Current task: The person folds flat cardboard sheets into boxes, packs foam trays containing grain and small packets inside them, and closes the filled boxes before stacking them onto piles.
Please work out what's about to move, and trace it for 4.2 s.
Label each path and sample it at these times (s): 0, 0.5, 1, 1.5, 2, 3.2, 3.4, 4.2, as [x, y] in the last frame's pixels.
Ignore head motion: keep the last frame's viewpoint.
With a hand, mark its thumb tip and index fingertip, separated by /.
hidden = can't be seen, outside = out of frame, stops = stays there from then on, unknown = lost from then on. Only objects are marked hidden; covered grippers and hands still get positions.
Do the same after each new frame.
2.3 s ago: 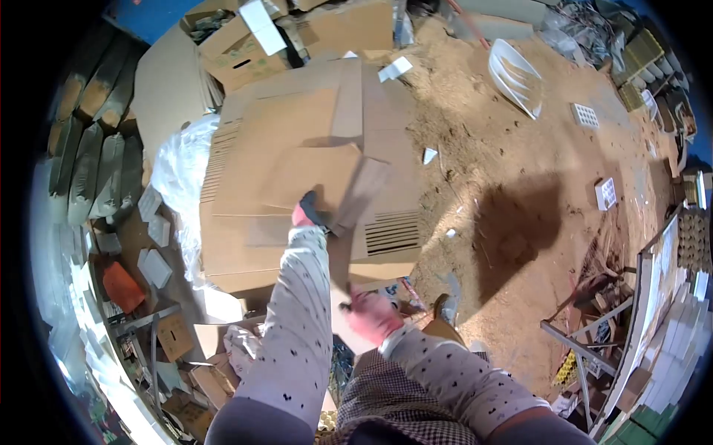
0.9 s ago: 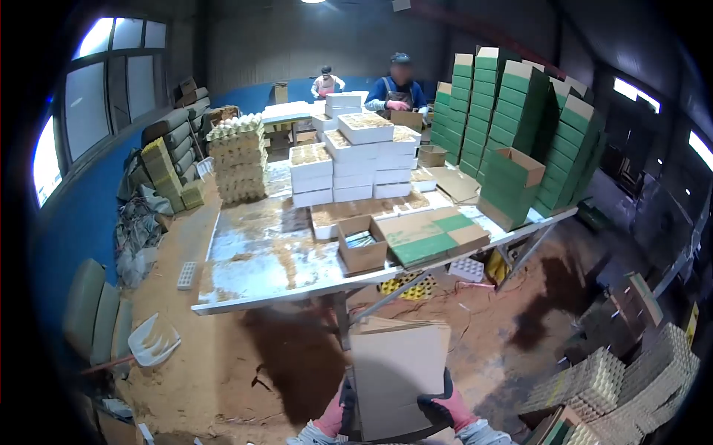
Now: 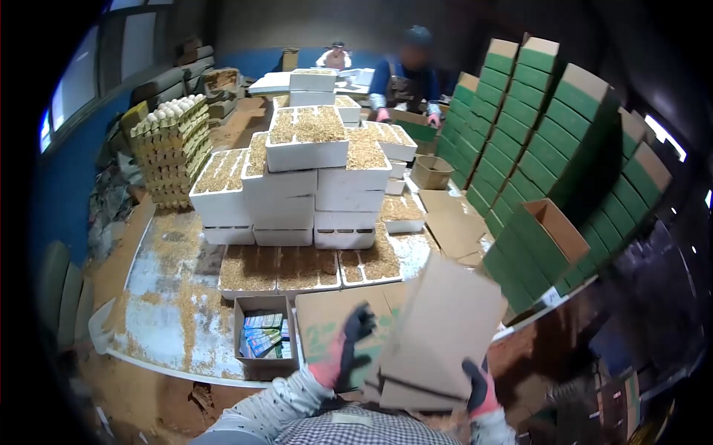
bunch of brown cardboard sheets: [440, 332] [434, 208] stops
green and brown cardboard box: [340, 328] [384, 334] [392, 330] [392, 327] [398, 299] [394, 314] [395, 302] [390, 314]
white foam tray of grain: [306, 136] [306, 136] [306, 136] [306, 136] [306, 136] [306, 136] [306, 136] [354, 180]
left hand: [365, 331]/[366, 310] [376, 301]/[354, 285] [415, 312]/[392, 303] [398, 295]/[372, 276] [462, 351]/[455, 323] [361, 311]/[339, 296] [368, 317]/[350, 288] [353, 302]/[341, 276]
right hand: [468, 362]/[472, 341] [443, 311]/[453, 298] [486, 247]/[492, 219] [487, 277]/[483, 245] [438, 247]/[428, 219] [447, 319]/[434, 306] [374, 181]/[369, 163] [414, 169]/[404, 173]

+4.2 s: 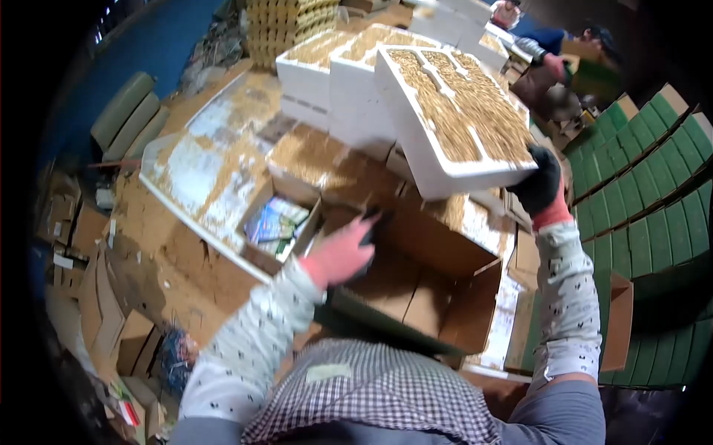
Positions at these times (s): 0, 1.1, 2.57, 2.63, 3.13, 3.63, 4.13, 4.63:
green and brown cardboard box: [407, 284] [419, 284] [427, 296] [447, 313] [637, 337] [634, 317] stops
green and brown cardboard box: hidden [496, 332] [496, 332] [496, 332] [496, 332] [496, 332] [388, 285] [377, 300]
white foam tray of grain: [457, 117] [419, 294] hidden hidden hidden hidden hidden hidden
left hand: [371, 250]/[379, 213] [287, 225]/[284, 217] [371, 295]/[364, 256] [393, 302]/[390, 270] [581, 266]/[580, 260] [554, 287]/[558, 267] [329, 239]/[292, 201] [410, 337]/[414, 279]
right hand: [532, 147]/[519, 145] [512, 234]/[520, 221] [451, 336]/[485, 304] [470, 349]/[497, 319] [603, 388]/[607, 377] [626, 365]/[627, 356] [522, 329]/[550, 300] [454, 345]/[458, 301]

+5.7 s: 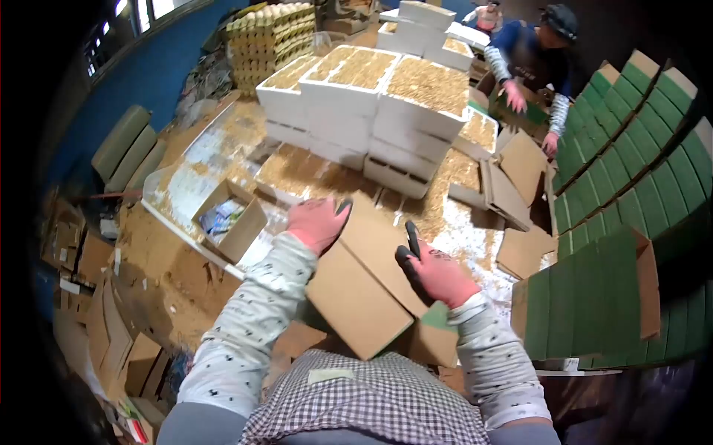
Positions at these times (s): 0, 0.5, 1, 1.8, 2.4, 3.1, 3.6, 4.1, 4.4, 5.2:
green and brown cardboard box: [368, 278] [379, 253] [386, 260] [381, 269] [387, 268] [387, 268] [392, 263] [387, 266] [399, 280] [647, 278]
white foam tray of grain: [426, 95] [426, 95] [438, 110] [382, 270] [382, 270] [382, 270] hidden hidden hidden hidden
brown cardboard liner sheet: [524, 251] [524, 251] hidden hidden [531, 253] [508, 217] [395, 239] hidden hidden hidden
left hand: [345, 205]/[331, 194] [338, 245]/[334, 207] [339, 233]/[355, 199] [259, 225]/[255, 207] [240, 229]/[236, 221] [222, 215]/[213, 206] [371, 278]/[371, 258] [341, 274]/[327, 228] [369, 285]/[374, 251] [600, 244]/[600, 241]
right hand: [415, 257]/[416, 233] [438, 251]/[435, 240] [481, 137]/[473, 136] [435, 249]/[429, 243] [494, 250]/[509, 243] [534, 236]/[540, 227] [421, 316]/[410, 299] [423, 280]/[428, 276] [436, 317]/[469, 294] [676, 322]/[672, 328]

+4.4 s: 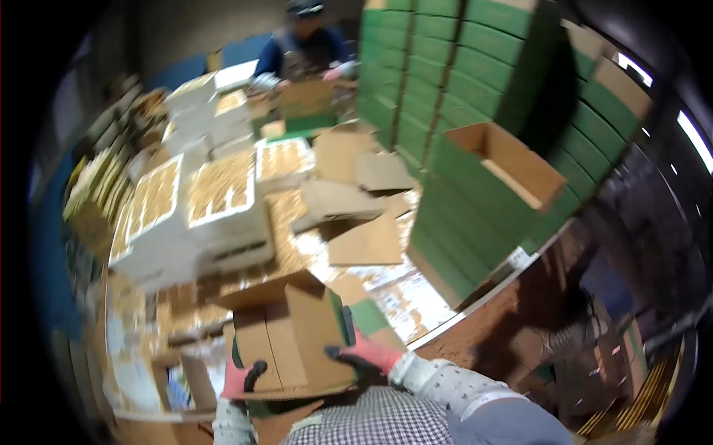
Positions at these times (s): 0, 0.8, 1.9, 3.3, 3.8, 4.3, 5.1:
green and brown cardboard box: [290, 339] [503, 155] [506, 140] [506, 140] [506, 140] [506, 140] hidden
green and brown cardboard box: [362, 317] [362, 317] [297, 349] [283, 358] [258, 338] [257, 333] [263, 372]
white foam tray of grain: [223, 195] [223, 195] [223, 195] [223, 195] [223, 195] [240, 209] [244, 334]
left hand: [270, 360]/[256, 332] [432, 170]/[433, 166] [278, 311]/[250, 292] [241, 324]/[223, 320] [229, 364]/[199, 344] [215, 359]/[196, 334] [195, 335]/[191, 321]
right hand: [335, 345]/[352, 304] [567, 162]/[570, 167] [401, 371]/[393, 328] [297, 331]/[287, 303] [263, 309]/[253, 305] [279, 216]/[279, 220] [275, 283]/[256, 284]

